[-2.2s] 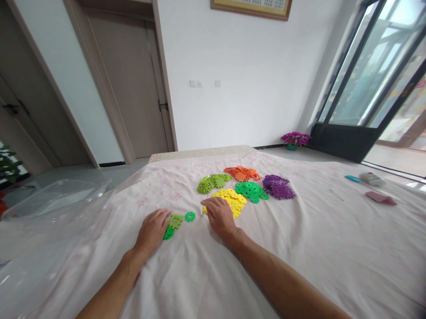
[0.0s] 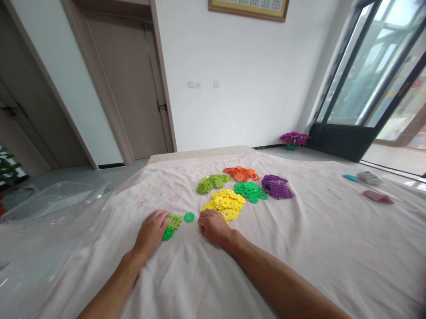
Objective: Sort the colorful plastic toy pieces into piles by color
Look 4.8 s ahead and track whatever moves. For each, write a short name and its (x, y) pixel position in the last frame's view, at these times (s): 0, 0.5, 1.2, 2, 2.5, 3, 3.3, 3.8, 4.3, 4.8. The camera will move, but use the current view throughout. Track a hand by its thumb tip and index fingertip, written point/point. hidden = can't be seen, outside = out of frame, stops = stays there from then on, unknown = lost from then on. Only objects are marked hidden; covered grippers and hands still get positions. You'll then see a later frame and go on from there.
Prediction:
lime green snowflake piece: (174, 222) (177, 224) (178, 231) (178, 231) (176, 231) (180, 223) (195, 213) (201, 193) hidden hidden
green plastic discs: (168, 234) (168, 234) (168, 234) (168, 234) (168, 234) (168, 234) (168, 234) (168, 234) (168, 234) (164, 244)
right hand: (203, 227)/(202, 232) (198, 221)/(192, 215) (197, 217)/(196, 219) (228, 193)/(224, 190) (182, 242)/(176, 225) (190, 223)/(188, 225) (202, 207)/(204, 215) (199, 217)/(192, 213) (170, 261)/(161, 244) (169, 261)/(161, 250)

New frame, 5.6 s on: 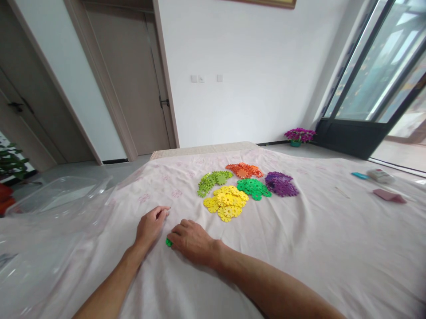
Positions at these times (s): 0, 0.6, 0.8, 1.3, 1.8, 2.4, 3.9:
green plastic discs: (169, 242) (236, 182) hidden hidden hidden hidden hidden
right hand: (171, 245)/(173, 243) (239, 184)/(238, 178) (254, 185)/(253, 178) (234, 190)/(233, 193) (231, 190)/(230, 197) (262, 176)/(257, 181) unknown

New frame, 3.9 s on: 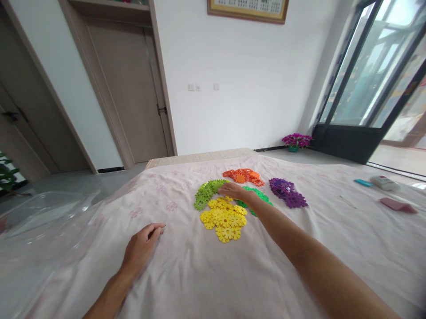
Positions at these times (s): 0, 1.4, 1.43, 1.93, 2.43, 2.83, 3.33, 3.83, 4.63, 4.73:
left hand: (160, 228)/(164, 227) (160, 228)/(165, 226) (160, 228)/(165, 226) (160, 228)/(165, 227) (160, 228)/(165, 226) (160, 228)/(165, 227) (161, 246)/(167, 233) (137, 281)/(141, 261) (123, 279)/(134, 268) (122, 279)/(132, 270)

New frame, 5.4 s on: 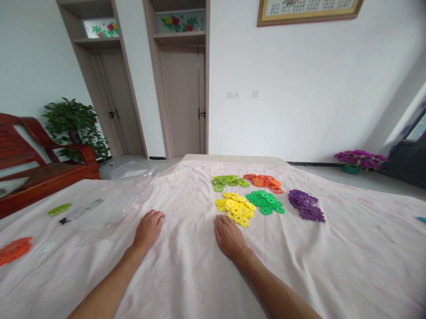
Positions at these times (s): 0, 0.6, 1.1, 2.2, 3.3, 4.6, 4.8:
clear plastic container: (110, 218) (110, 218) (110, 218) (110, 218) (110, 218) (169, 182) (196, 215)
clear lid with label: hidden hidden hidden hidden hidden (171, 173) (197, 206)
left hand: (160, 218)/(166, 218) (161, 217)/(166, 217) (162, 217)/(167, 217) (162, 221)/(169, 221) (99, 196)/(94, 185) (151, 192)/(153, 194) (181, 216)/(182, 217)
right hand: (216, 227)/(214, 226) (217, 227)/(213, 224) (218, 227)/(212, 223) (217, 227)/(211, 221) (216, 225)/(211, 220) (216, 225)/(211, 220) (219, 227)/(215, 213)

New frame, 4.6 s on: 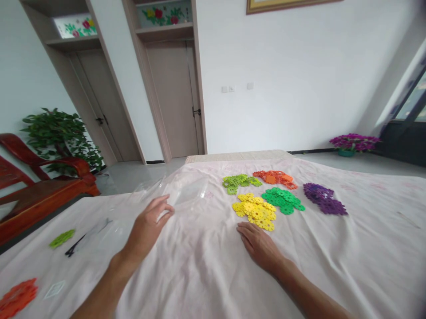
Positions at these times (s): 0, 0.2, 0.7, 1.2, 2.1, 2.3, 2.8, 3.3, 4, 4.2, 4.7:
clear plastic container: (185, 195) (219, 228) (222, 233) (219, 236) (219, 235) (220, 238) (220, 231) (222, 232) (222, 235) stops
clear lid with label: (186, 186) (220, 218) (221, 218) (222, 216) (214, 196) (211, 198) stops
yellow snowflake pieces: hidden hidden hidden hidden hidden hidden hidden (253, 204) (216, 227) stops
left hand: (171, 212)/(172, 213) (206, 233)/(207, 234) (206, 209)/(200, 197) (205, 217)/(204, 206) (205, 220)/(206, 208) (205, 221)/(208, 210) (206, 211)/(206, 205) stops
right hand: (243, 236)/(235, 231) (246, 237)/(238, 222) (254, 224)/(249, 213) (238, 208)/(238, 200) (228, 211)/(217, 204) (240, 204)/(233, 200) (246, 212)/(245, 207) (252, 202)/(249, 199) (242, 205)/(239, 204) (256, 210)/(260, 205) (261, 219)/(263, 211)

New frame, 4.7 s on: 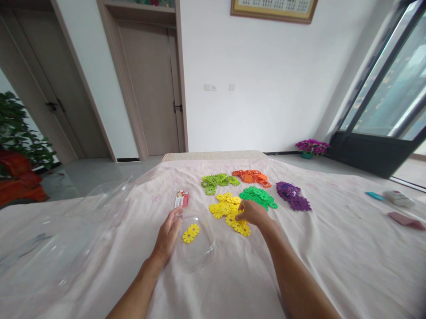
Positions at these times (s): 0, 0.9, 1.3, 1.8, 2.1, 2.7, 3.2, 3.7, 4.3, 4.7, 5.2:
yellow snowflake piece: (232, 218) (196, 235) (196, 235) (196, 235) (196, 235) hidden hidden hidden hidden hidden hidden
yellow snowflake piece: hidden hidden hidden (214, 204) (197, 216) (192, 234) (192, 234) (192, 234) hidden hidden hidden
yellow snowflake piece: hidden hidden hidden hidden hidden (220, 214) (216, 215) (214, 213) (191, 233) hidden hidden
right hand: (238, 219)/(240, 211) (210, 208)/(208, 207) (213, 215)/(211, 204) (214, 205)/(212, 204) (200, 210)/(198, 208) (221, 223)/(218, 209) (218, 221)/(215, 216) (221, 207)/(214, 204) (214, 208)/(209, 201) (216, 215)/(210, 211) (212, 212)/(211, 212)

